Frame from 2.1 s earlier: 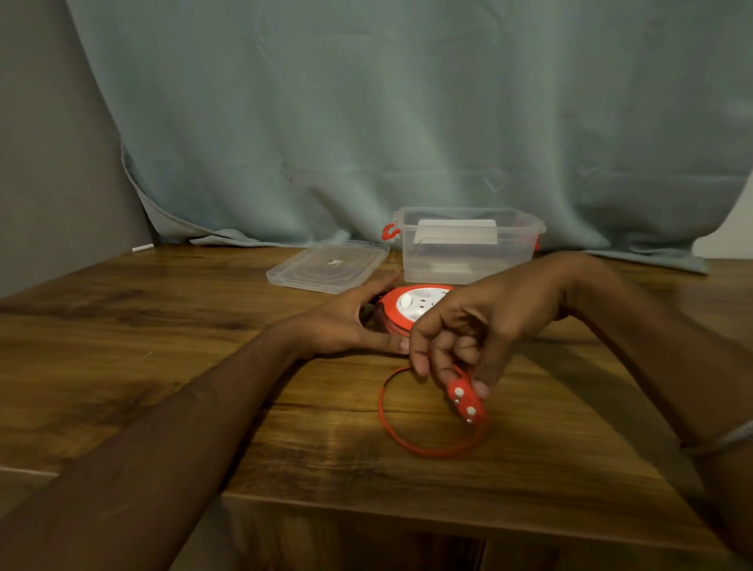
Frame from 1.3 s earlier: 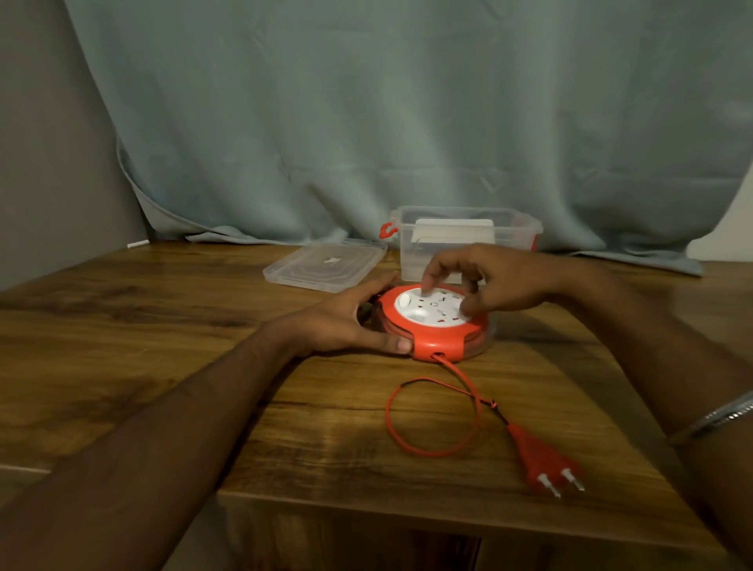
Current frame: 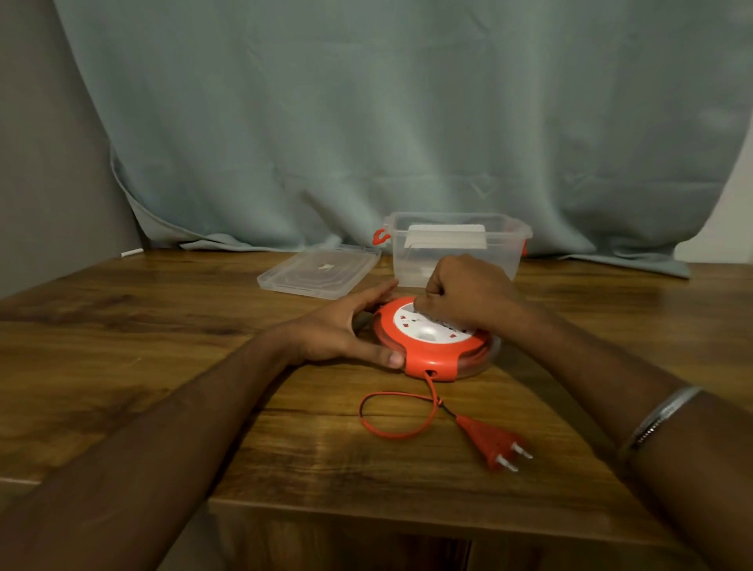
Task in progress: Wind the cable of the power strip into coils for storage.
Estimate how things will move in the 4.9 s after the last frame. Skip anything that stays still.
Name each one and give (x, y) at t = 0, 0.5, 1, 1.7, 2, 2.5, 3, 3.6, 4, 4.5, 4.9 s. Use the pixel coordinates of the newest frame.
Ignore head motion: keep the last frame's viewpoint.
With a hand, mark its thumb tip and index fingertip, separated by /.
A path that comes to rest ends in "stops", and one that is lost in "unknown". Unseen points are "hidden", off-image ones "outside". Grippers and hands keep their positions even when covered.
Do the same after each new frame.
round orange and white power strip reel: (437, 334) (439, 336) (438, 335) (438, 335) (438, 336) (437, 335) (426, 326) (427, 326) (428, 326) (422, 324) (433, 327)
right hand: (413, 301)/(445, 310) (422, 335)/(418, 289) (401, 315)/(450, 306) (424, 332)/(418, 310) (405, 328)/(427, 291) (402, 304)/(442, 301) (418, 357)/(415, 317) (424, 326)/(421, 304) (413, 323)/(450, 309) (390, 303)/(429, 290) (416, 284)/(443, 290)

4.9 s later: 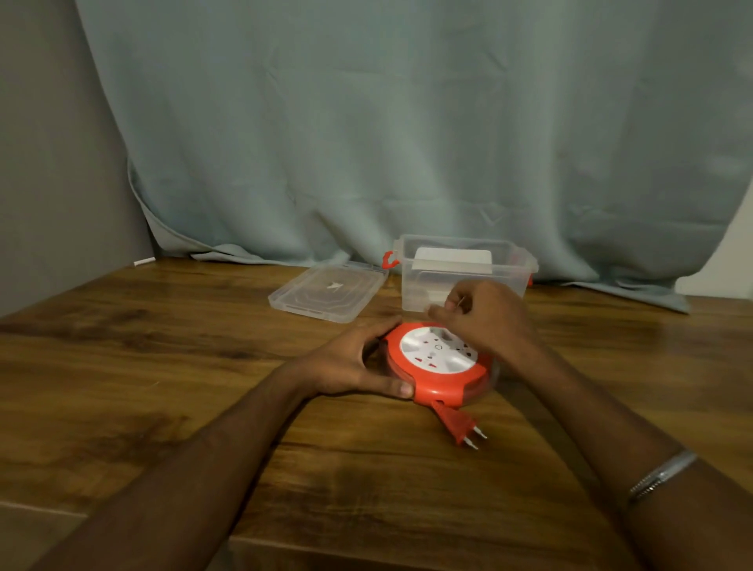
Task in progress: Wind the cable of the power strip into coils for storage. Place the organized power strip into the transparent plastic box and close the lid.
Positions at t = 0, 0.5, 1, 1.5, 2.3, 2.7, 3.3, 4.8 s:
round orange and white power strip reel: (439, 359) (458, 388) (470, 428) (469, 427) (469, 427) (464, 426) (487, 222) (447, 310)
transparent plastic box with red latches: (464, 271) (464, 271) (464, 271) (463, 271) (453, 321) (460, 323) stops
left hand: (404, 396)/(399, 319) (411, 433)/(418, 344) (419, 403)/(408, 324) (425, 249)/(417, 256) (399, 335)/(357, 294) (414, 349)/(367, 279) (410, 355)/(366, 279) (347, 313)/(349, 309)
right hand: (424, 318)/(450, 324) (461, 358)/(474, 350) (486, 340)/(502, 334) (510, 252)/(530, 261) (525, 319)/(565, 317) (473, 441)/(485, 403) (478, 220)/(467, 152) (550, 294)/(558, 284)

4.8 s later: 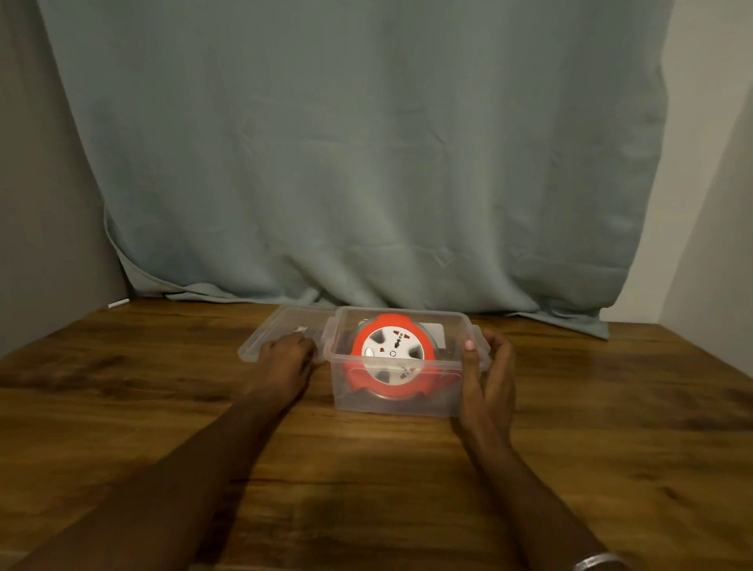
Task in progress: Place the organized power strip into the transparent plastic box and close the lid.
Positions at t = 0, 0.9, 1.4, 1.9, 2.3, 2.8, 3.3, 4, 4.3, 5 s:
transparent plastic lid: (289, 331) (393, 319) (400, 332) (407, 334) (407, 335) (413, 336) (410, 335) stops
left hand: (313, 355)/(315, 350) (341, 274)/(351, 287) (343, 313)/(345, 309) (342, 317)/(350, 318) (340, 320)/(340, 322) (425, 331)/(398, 301) (425, 332)/(399, 301) (350, 333)/(347, 351) (346, 332)/(331, 330) (358, 358)/(342, 330)
right hand: (473, 343)/(485, 331) (468, 348)/(479, 319) (457, 344)/(463, 340) (474, 340)/(471, 342) (474, 344)/(472, 330) (470, 345)/(490, 345) (467, 350)/(480, 332) (467, 342)/(500, 322) (461, 344)/(487, 325) (450, 372)/(467, 346)

